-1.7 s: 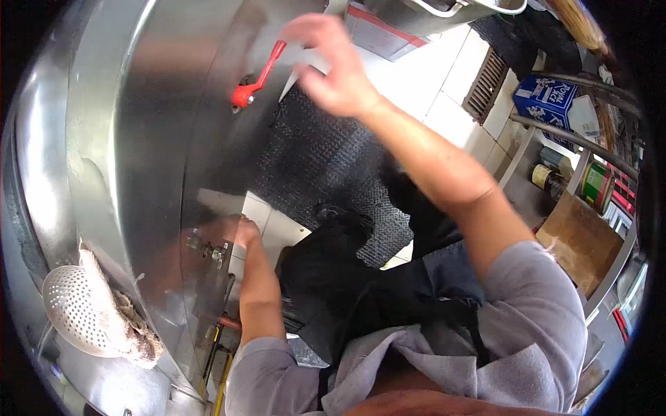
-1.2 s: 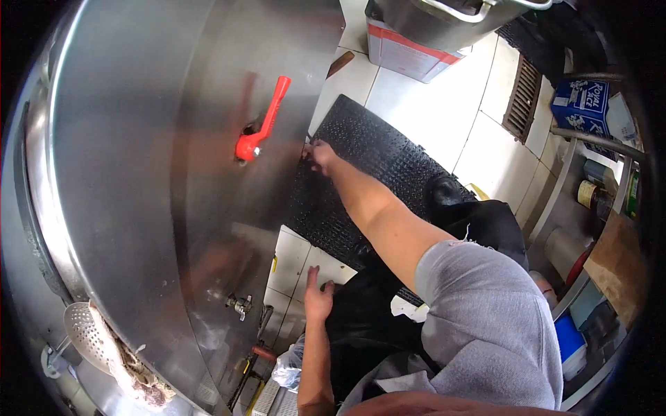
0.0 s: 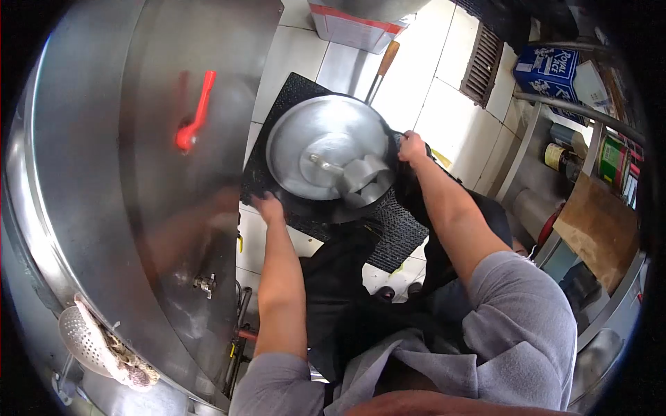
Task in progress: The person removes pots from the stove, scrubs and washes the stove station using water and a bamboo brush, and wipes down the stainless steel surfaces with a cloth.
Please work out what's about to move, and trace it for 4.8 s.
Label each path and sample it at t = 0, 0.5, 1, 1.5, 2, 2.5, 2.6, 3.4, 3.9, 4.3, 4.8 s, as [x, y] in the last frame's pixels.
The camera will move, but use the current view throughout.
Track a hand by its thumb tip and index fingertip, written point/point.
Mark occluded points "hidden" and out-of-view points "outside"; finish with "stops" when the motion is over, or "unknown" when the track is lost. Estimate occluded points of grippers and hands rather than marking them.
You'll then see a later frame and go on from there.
black two-handled wok: [331, 166] [339, 158] [378, 151] [547, 260] hidden hidden hidden hidden hidden hidden hidden
large aluminium lid: [327, 148] [334, 149] [377, 140] [600, 254] hidden hidden hidden hidden hidden hidden hidden
steel ring collar: [366, 181] [370, 185] [417, 190] [592, 298] hidden hidden hidden hidden hidden hidden hidden
ladle with reddish-brown wooden handle: [375, 88] [390, 91] [458, 82] hidden hidden hidden hidden hidden hidden hidden hidden
left hand: [270, 193]/[260, 193] [262, 177]/[265, 178] [273, 164]/[279, 167] outside/[382, 415] unknown
right hand: [402, 138]/[402, 137] [408, 143]/[409, 143] [474, 152]/[472, 152] [637, 209]/[635, 199] unknown

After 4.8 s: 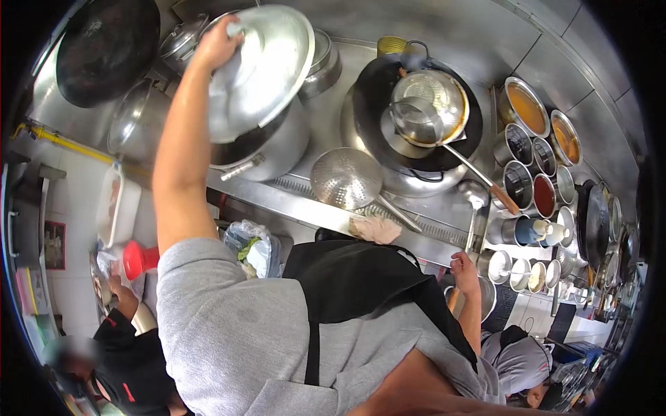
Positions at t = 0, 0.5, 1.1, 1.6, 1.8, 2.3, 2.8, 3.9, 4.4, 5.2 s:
large aluminium lid: [255, 71] [250, 113] [245, 112] [245, 112] [245, 112] [245, 112] [245, 112] [237, 112] [242, 115] [212, 104]
perforated steel skimmer: [347, 179] [347, 179] [347, 181] [342, 178] [343, 178] [403, 79] [371, 104] stops
large aluminium stockpot: [265, 140] [265, 140] [265, 140] [265, 140] [265, 140] [265, 140] [265, 140] [244, 125] [245, 126] [212, 112]
pale pink cloth: [375, 229] [375, 229] [375, 229] [378, 230] [341, 233] [307, 201] [137, 145] [239, 91] [180, 102] [173, 89]
beige-grey cloth: hidden hidden hidden hidden hidden hidden [145, 135] [237, 81] [187, 105] [274, 74]
left hand: [241, 36]/[236, 19] [244, 91]/[244, 75] [262, 157]/[272, 145] [364, 230]/[378, 227] [329, 234]/[339, 226] [308, 203]/[305, 193] [131, 143]/[131, 131] [226, 100]/[221, 84] [182, 92]/[182, 91] [155, 89]/[162, 84]
right hand: [453, 263]/[454, 258] [396, 225]/[402, 210] [399, 223]/[404, 214] [408, 222]/[407, 211] [411, 235]/[412, 219] [390, 153]/[395, 142] [345, 158]/[344, 159] [272, 138]/[263, 142] [296, 120]/[296, 119] [272, 64]/[283, 53]

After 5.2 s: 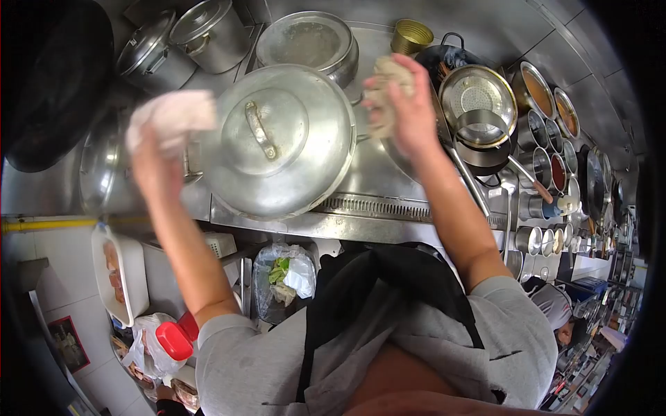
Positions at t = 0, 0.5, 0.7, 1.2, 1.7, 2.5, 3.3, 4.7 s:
large aluminium lid: [276, 140] [282, 137] [290, 140] [491, 223] [534, 389] [533, 376] outside [457, 340]
large aluminium stockpot: [279, 154] [308, 155] [312, 173] [463, 281] [499, 396] [519, 374] outside [456, 341]
pale pink cloth: [172, 118] [187, 159] [190, 147] hidden hidden [568, 327] [584, 385] [482, 303]
beige-grey cloth: [387, 96] [375, 130] [371, 140] [532, 248] [527, 414] outside outside [432, 370]
left hand: [148, 127]/[155, 116] [172, 145]/[188, 143] [191, 137]/[199, 131] [432, 147]/[425, 121] [559, 355]/[578, 332] [577, 334]/[583, 318] unknown
right hand: [388, 81]/[392, 64] [371, 115]/[373, 111] [381, 119]/[378, 117] [567, 246]/[561, 207] outside/[546, 412] outside outside [434, 378]/[436, 373]

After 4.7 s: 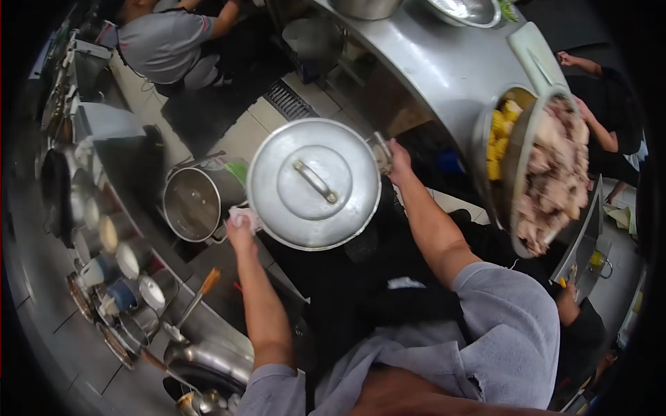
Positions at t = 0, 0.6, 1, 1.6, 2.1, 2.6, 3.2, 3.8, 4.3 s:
large aluminium lid: [313, 184] [327, 155] [311, 156] stops
stained round mesh strainer: [198, 405] [198, 405] [198, 405] [198, 405] [198, 405] [198, 405] [198, 405] [199, 413] [226, 402]
large aluminium stockpot: [315, 192] [327, 159] [309, 160] stops
pale pink cloth: [243, 217] [278, 160] [288, 193] [295, 337] [352, 412] [352, 403] stops
beige-grey cloth: [383, 158] [378, 159] [388, 187] [285, 349] hidden hidden hidden hidden hidden
long steel ladle with orange wooden handle: [194, 304] [194, 304] [194, 304] [194, 304] [187, 310] [186, 312] [194, 286] [199, 290] [203, 287]
left hand: [246, 217]/[239, 210] [282, 162]/[275, 157] [287, 190]/[284, 188] [294, 345]/[284, 343] outside [349, 405]/[346, 413] outside [183, 413]/[186, 414] [207, 409]/[211, 408]
right hand: [392, 139]/[382, 142] [381, 146]/[380, 147] [385, 180]/[386, 177] [301, 352]/[287, 356] [217, 333]/[210, 331] [191, 347]/[178, 347] [212, 296]/[196, 290] stops

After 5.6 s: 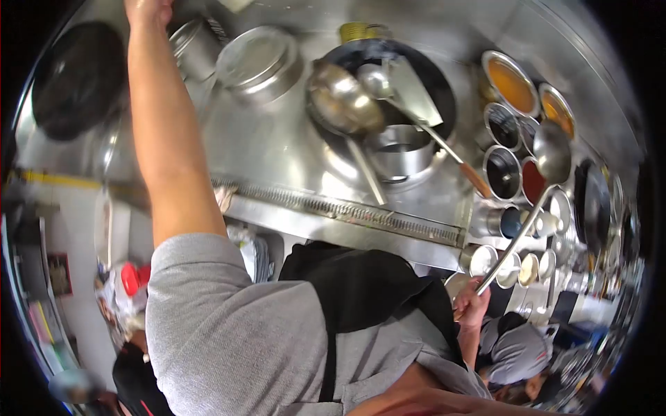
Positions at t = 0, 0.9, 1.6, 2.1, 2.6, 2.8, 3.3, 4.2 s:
long steel ladle with orange wooden handle: [520, 234] [213, 92] [179, 135] [228, 126] [220, 91] [200, 102] [172, 122] [207, 90]
steel mixing bowl: hidden [166, 138] [204, 128] [139, 122] [152, 217] [167, 258] [173, 288] hidden
left hand: outside [173, 157]/[178, 159] [193, 137]/[195, 138] [140, 139]/[138, 138] [166, 240]/[156, 238] [183, 280]/[180, 280] [190, 288]/[190, 288] [222, 192]/[226, 186]
right hand: [471, 289]/[473, 280] [224, 98]/[225, 98] [196, 157]/[200, 141] [269, 152]/[247, 129] [223, 92]/[224, 94] [197, 99]/[199, 100] [176, 127]/[183, 116] [213, 88]/[214, 92]

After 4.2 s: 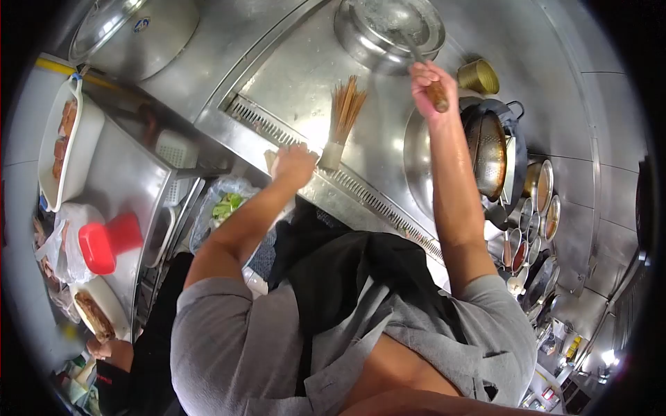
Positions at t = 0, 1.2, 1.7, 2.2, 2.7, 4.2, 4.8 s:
pale pink cloth: [277, 160] [185, 99] stops
long steel ladle with orange wooden handle: [414, 52] [396, 47] [383, 80] [410, 52] [425, 63] [428, 55] [465, 71]
bamboo wok brush: [341, 125] [341, 125] [341, 125] [341, 119] [312, 117] [310, 128] [337, 129]
left hand: [308, 165]/[311, 157] [253, 64]/[254, 58] [279, 68]/[281, 66] [339, 150]/[348, 149] [334, 150]/[317, 119] [317, 167]/[319, 123] [335, 153]/[351, 122]
right hand: [429, 62]/[426, 67] [422, 75]/[408, 57] [388, 117]/[390, 89] [412, 65]/[410, 61] [404, 85]/[420, 70] [410, 66]/[407, 58] [455, 93]/[460, 72]

